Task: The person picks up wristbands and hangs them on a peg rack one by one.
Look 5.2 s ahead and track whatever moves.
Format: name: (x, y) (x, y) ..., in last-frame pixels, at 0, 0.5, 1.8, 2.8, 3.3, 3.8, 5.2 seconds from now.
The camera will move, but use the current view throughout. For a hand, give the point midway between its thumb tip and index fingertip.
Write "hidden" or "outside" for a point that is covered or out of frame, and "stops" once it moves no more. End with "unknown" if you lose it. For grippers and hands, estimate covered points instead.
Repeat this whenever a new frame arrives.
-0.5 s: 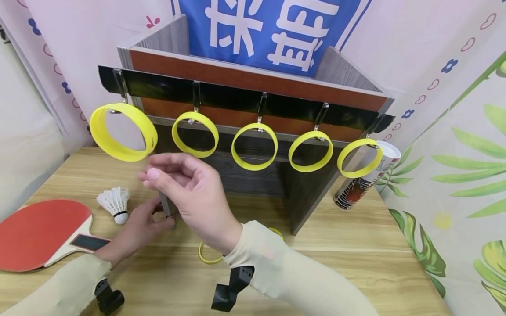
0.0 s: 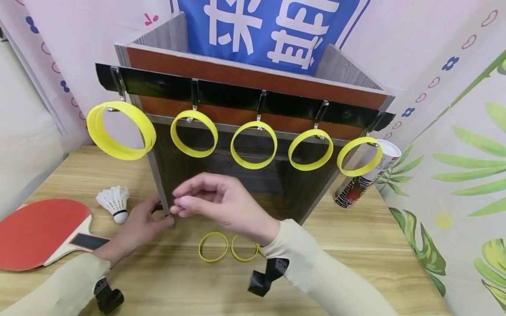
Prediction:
yellow wristband: (272, 241) (272, 241) (271, 243) (261, 243) (249, 244) (228, 238) (182, 152)
right hand: (173, 200) (233, 213) (264, 230) (256, 230) (244, 226) (224, 215) (180, 120)

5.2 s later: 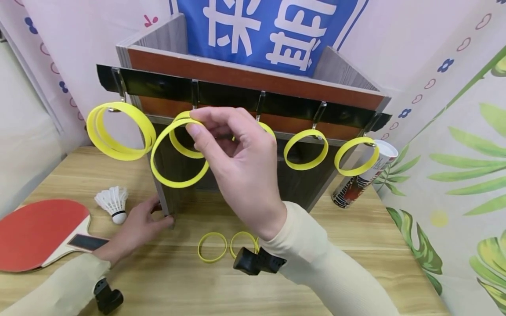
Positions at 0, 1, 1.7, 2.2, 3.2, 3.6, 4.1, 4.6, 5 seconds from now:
yellow wristband: (182, 153) (189, 143) stops
right hand: (180, 120) (186, 119) (199, 140) (208, 180) (213, 232) (211, 237) (209, 233) (209, 232) (209, 228)

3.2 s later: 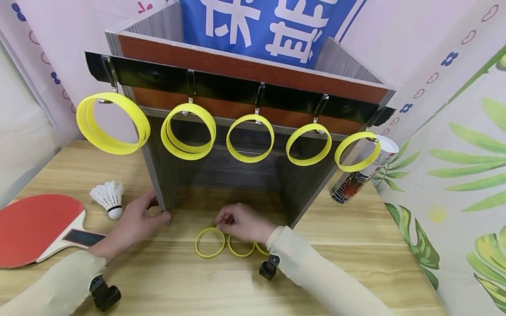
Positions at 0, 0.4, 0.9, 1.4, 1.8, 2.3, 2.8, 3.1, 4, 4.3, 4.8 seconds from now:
yellow wristband: (210, 242) (210, 242) (210, 241) (208, 242) (206, 240) (204, 232) (232, 178) (250, 152) (246, 141) stops
right hand: (210, 228) (209, 232) (207, 228) (206, 228) (207, 224) (211, 213) (248, 163) (271, 144) (260, 146) (260, 150) (247, 179)

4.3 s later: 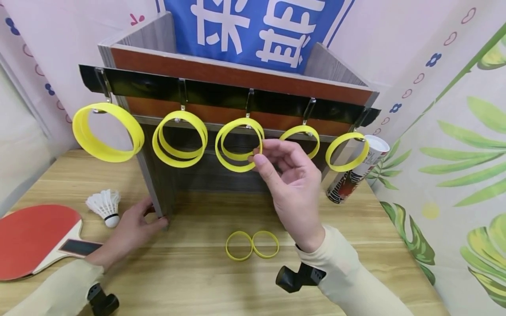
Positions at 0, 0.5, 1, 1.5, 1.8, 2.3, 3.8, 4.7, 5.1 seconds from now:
yellow wristband: (240, 246) (240, 246) (240, 246) (240, 246) (239, 246) (239, 242) (250, 215) (301, 149) (297, 149)
right hand: (252, 153) (241, 182) (231, 213) (234, 232) (234, 235) (233, 229) (260, 196) (317, 142) (310, 148)

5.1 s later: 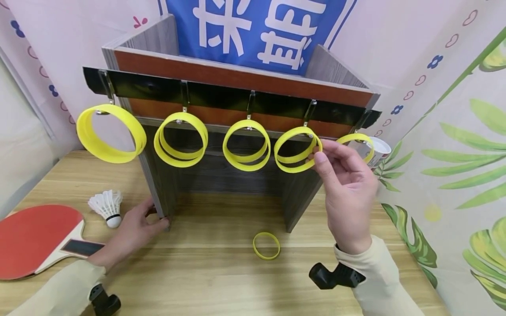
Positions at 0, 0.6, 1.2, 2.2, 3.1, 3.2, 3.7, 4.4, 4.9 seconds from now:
yellow wristband: (266, 246) (266, 246) (266, 246) (266, 247) (263, 258) (261, 263) (261, 262) (291, 229) (348, 179)
right hand: (310, 149) (300, 160) (267, 203) (262, 239) (260, 248) (259, 251) (261, 251) (297, 217) (360, 171)

